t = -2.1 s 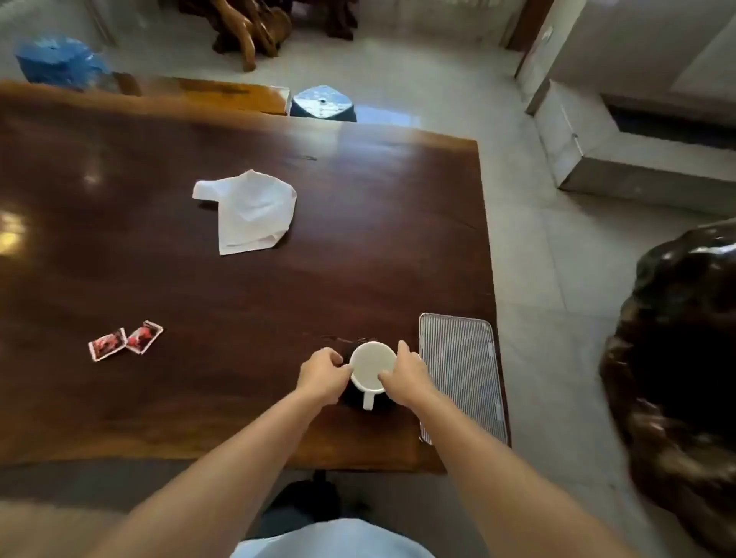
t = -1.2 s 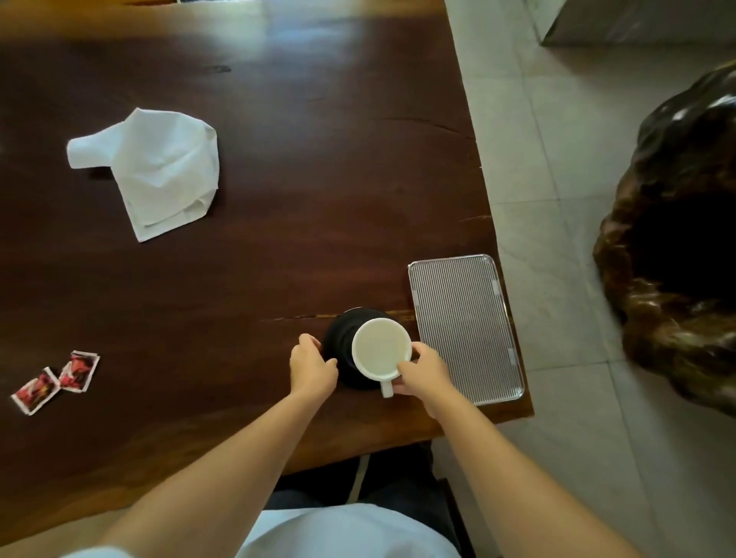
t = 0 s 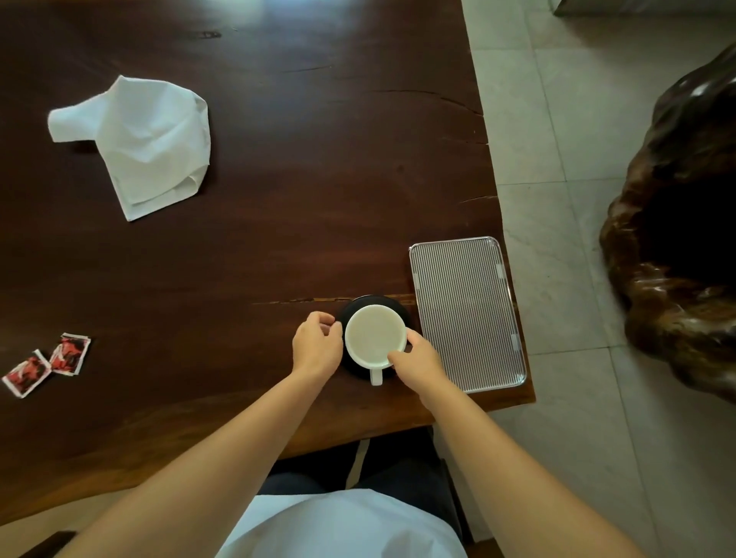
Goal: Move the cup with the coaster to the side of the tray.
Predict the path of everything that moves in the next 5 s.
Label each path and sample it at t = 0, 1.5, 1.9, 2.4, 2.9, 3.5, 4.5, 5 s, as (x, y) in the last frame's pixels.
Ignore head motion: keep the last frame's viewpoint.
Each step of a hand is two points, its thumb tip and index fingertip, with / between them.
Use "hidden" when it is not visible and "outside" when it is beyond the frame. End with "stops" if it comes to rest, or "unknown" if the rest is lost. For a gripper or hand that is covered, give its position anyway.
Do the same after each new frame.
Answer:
white cup: (375, 337) (376, 339) (375, 341) (373, 337) (373, 337) (373, 336) (418, 200) (439, 208)
black round coaster: (373, 336) (373, 336) (373, 336) (373, 336) (371, 335) (371, 330) (415, 203) (436, 209)
left hand: (333, 322)/(330, 317) (359, 329)/(360, 312) (359, 340)/(361, 321) (335, 300)/(333, 311) (339, 329)/(339, 323) (339, 330)/(338, 323) (385, 209)/(382, 206) (406, 208)/(396, 207)
right hand: (392, 353)/(397, 326) (387, 359)/(389, 330) (394, 339)/(388, 323) (420, 293)/(433, 289) (418, 313)/(415, 296) (403, 299)/(403, 301) (456, 202)/(444, 175) (469, 213)/(460, 191)

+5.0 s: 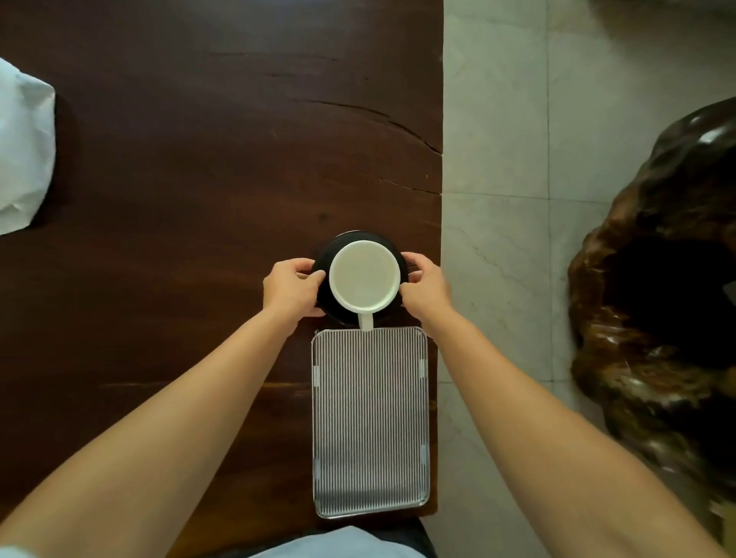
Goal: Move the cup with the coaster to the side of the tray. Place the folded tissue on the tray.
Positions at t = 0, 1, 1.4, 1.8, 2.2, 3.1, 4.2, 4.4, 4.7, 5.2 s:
white tissue: (21, 144) (21, 144) (21, 144) (21, 144) (3, 146) outside outside outside outside (47, 514)
left hand: (321, 273)/(314, 265) (141, 301)/(150, 298) outside outside outside unknown
right hand: (399, 289)/(395, 257) (280, 277)/(276, 274) (63, 276)/(73, 258) (8, 232)/(1, 195) (17, 198)/(19, 190) outside unknown

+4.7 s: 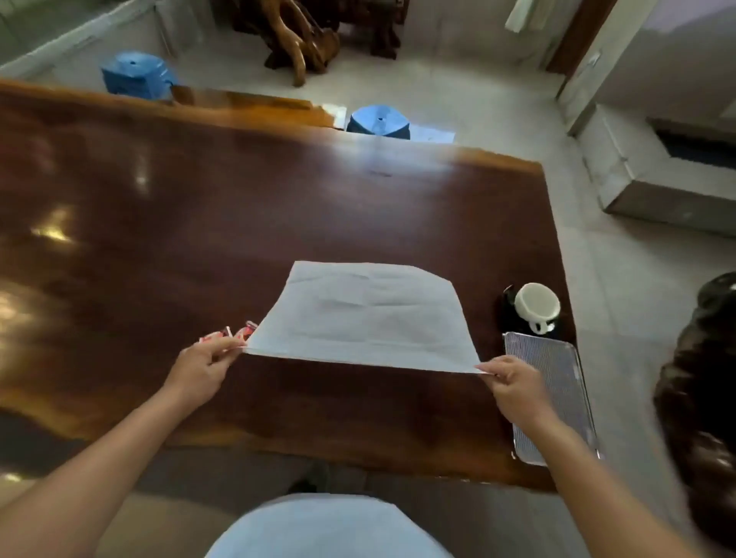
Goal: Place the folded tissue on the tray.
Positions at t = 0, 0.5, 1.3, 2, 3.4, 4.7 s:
white tissue: (366, 319) (355, 402) (349, 381) (356, 388) (354, 390) (329, 398)
left hand: (241, 354)/(254, 348) (241, 409)/(246, 416) (263, 338)/(262, 345) (261, 427)/(251, 430) (384, 476)/(379, 432) (287, 443)/(285, 443)
right hand: (481, 376)/(474, 369) (466, 414)/(460, 419) (437, 342)/(434, 354) (447, 420)/(451, 420) (412, 367)/(417, 362) (396, 463)/(395, 454)

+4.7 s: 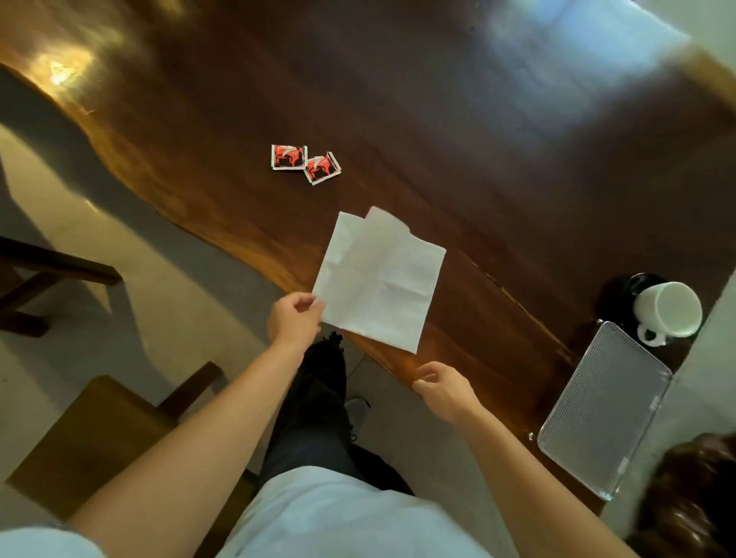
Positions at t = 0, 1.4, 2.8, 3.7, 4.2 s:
white tissue: (379, 280) (374, 282) (497, 120) (545, 94) (550, 130)
left hand: (319, 299)/(317, 298) (326, 273)/(329, 250) (471, 31)/(451, 41) (524, 52)/(539, 95) (565, 42)/(562, 93)
right hand: (416, 377)/(417, 367) (423, 302)/(419, 286) (585, 116)/(575, 128) (542, 42)/(540, 42) (603, 85)/(636, 64)

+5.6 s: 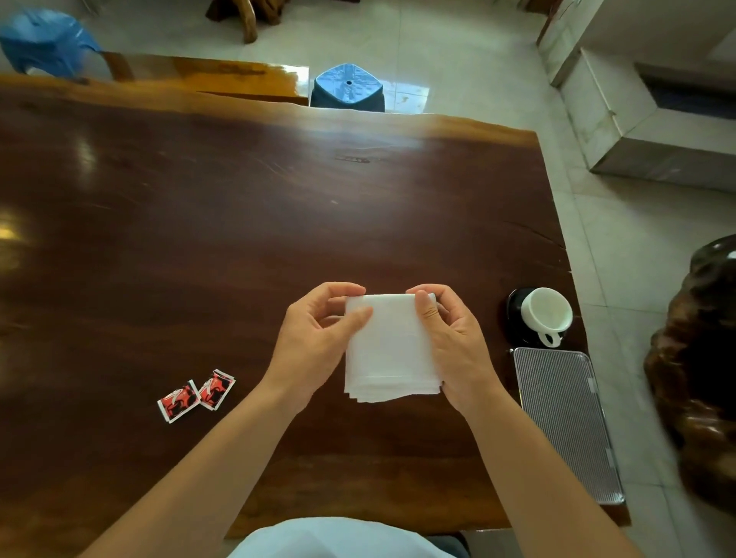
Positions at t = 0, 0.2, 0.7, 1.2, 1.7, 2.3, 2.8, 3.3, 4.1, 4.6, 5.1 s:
white tissue: (391, 346) (396, 352) (402, 366) (399, 374) (394, 385) (401, 362) (397, 372) (415, 372) (579, 421) (566, 395) (554, 376)
left hand: (366, 307)/(364, 297) (374, 315)/(366, 309) (378, 314)/(373, 336) (380, 355)/(387, 353) (391, 353)/(386, 353) (383, 316)/(367, 310) (377, 318)/(384, 354) (399, 303)/(407, 343) (593, 372)/(593, 386) (560, 359)/(568, 373) (567, 390)/(553, 362)
right hand: (418, 296)/(412, 295) (422, 303)/(417, 303) (432, 313)/(425, 319) (418, 340)/(416, 341) (410, 343)/(408, 348) (424, 320)/(425, 317) (437, 324)/(422, 342) (461, 333)/(444, 351) (633, 371)/(634, 394) (595, 364)/(597, 380) (588, 386)/(578, 363)

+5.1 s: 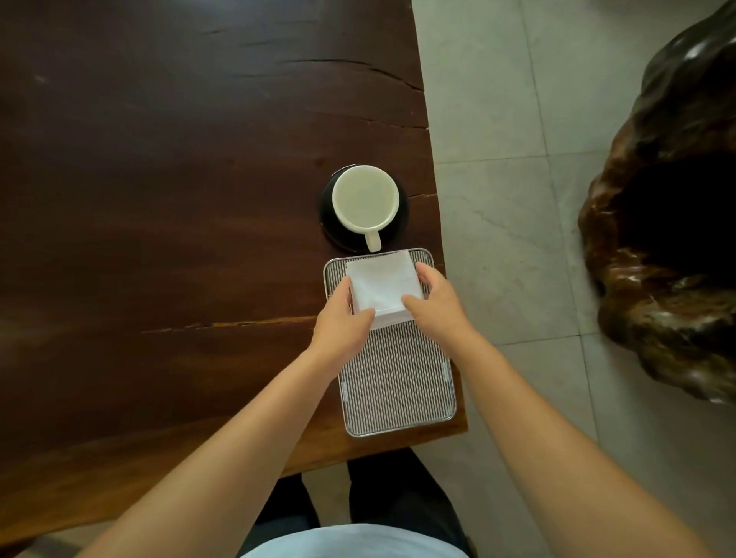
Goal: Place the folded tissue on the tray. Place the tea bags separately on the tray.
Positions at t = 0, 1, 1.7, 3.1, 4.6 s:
red and black tea bag: outside outside outside outside (371, 340)
red and black tea bag: outside outside outside outside (385, 372)
left hand: (373, 313)/(367, 276) (287, 326)/(281, 305) outside outside (367, 339)/(367, 333)
right hand: (407, 300)/(406, 268) (333, 320)/(327, 302) outside outside (374, 375)/(375, 353)

